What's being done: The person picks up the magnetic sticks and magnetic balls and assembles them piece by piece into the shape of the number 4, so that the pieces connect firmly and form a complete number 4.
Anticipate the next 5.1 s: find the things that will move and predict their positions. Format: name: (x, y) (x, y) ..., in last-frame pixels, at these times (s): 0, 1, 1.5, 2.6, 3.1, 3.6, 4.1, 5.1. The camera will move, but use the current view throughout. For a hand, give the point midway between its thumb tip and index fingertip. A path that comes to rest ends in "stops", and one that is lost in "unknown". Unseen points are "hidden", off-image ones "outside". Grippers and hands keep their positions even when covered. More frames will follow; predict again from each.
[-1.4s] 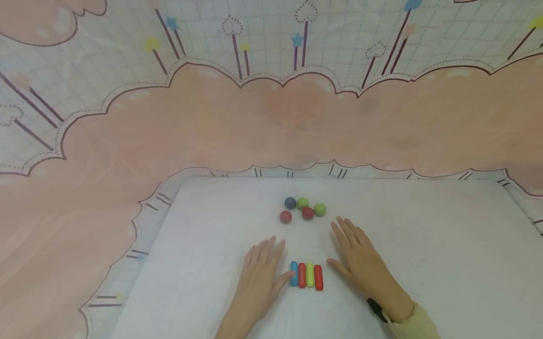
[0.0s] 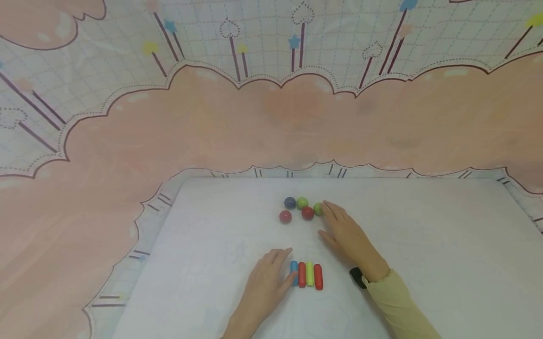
blue magnetic stick: (294, 272) (294, 272) (294, 271) (290, 270) (290, 270) (288, 263) (291, 254) (300, 243)
green magnetic ball: (319, 209) (317, 209) (318, 212) (321, 215) (323, 216) (325, 218) (326, 222) (321, 231)
left hand: (288, 262) (290, 268) (290, 272) (286, 271) (284, 271) (282, 264) (284, 255) (293, 245)
right hand: (314, 219) (310, 213) (311, 213) (313, 216) (315, 217) (317, 219) (317, 223) (311, 233)

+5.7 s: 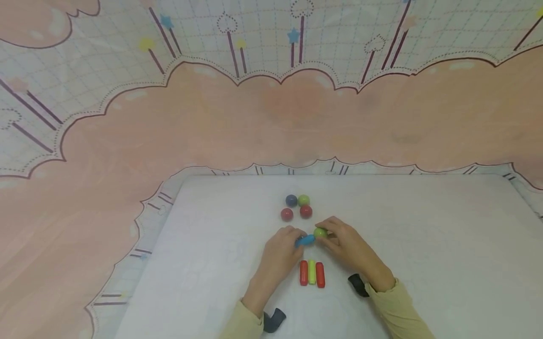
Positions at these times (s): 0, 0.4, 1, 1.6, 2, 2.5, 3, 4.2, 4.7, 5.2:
left hand: (298, 241) (299, 241) (299, 242) (299, 241) (297, 231) (299, 220) (303, 215) stops

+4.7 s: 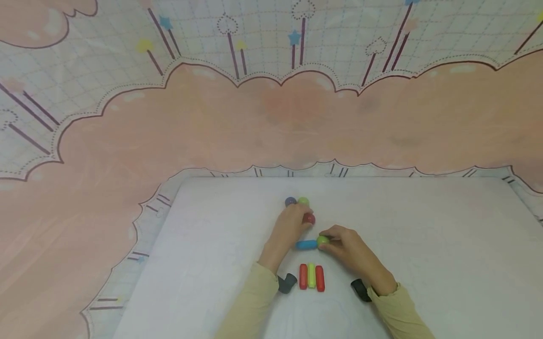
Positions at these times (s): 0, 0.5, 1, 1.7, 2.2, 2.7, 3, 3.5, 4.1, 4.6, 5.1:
dark red magnetic ball: (309, 219) (308, 220) (304, 221) (294, 226) (289, 233) (287, 240) (287, 242) stops
left hand: (306, 219) (305, 219) (301, 222) (291, 227) (285, 234) (283, 240) stops

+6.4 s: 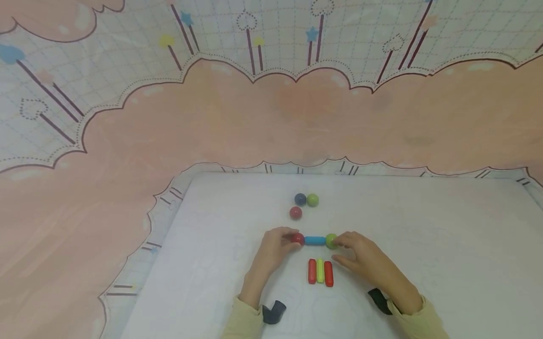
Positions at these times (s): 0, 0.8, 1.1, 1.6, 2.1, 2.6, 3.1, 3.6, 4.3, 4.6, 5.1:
red magnetic stick: (328, 273) (328, 273) (329, 274) (329, 273) (329, 273) (330, 271) (329, 269) (328, 269) (327, 264) (327, 260) (322, 249)
right hand: (325, 253) (322, 269) (320, 273) (320, 274) (321, 274) (322, 272) (322, 266) (320, 265) (318, 261) (318, 256) (313, 246)

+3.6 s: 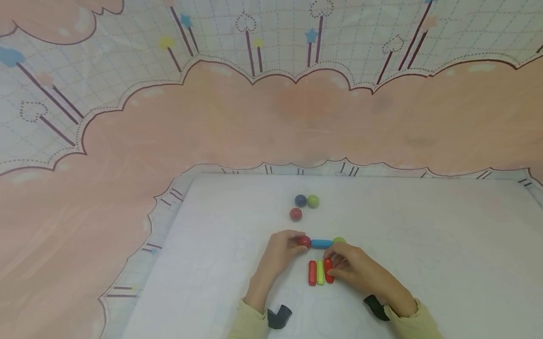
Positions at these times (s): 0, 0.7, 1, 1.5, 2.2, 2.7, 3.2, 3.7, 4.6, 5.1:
red magnetic stick: (328, 270) (327, 265) (327, 262) (322, 250) (314, 235) (311, 232) (310, 230) (308, 229) stops
right hand: (320, 266) (318, 262) (318, 257) (313, 247) (307, 232) (304, 228) (303, 227) (301, 225) stops

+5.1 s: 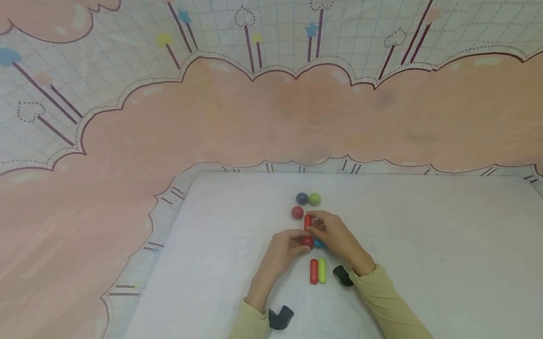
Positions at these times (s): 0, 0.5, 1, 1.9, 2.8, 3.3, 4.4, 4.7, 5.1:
yellow-green magnetic stick: (322, 271) (322, 271) (322, 271) (322, 271) (322, 271) (322, 271) (322, 270) (323, 267) (326, 260)
right hand: (300, 222) (303, 222) (305, 224) (312, 237) (316, 260) (314, 269) (314, 272) (315, 268) (317, 259)

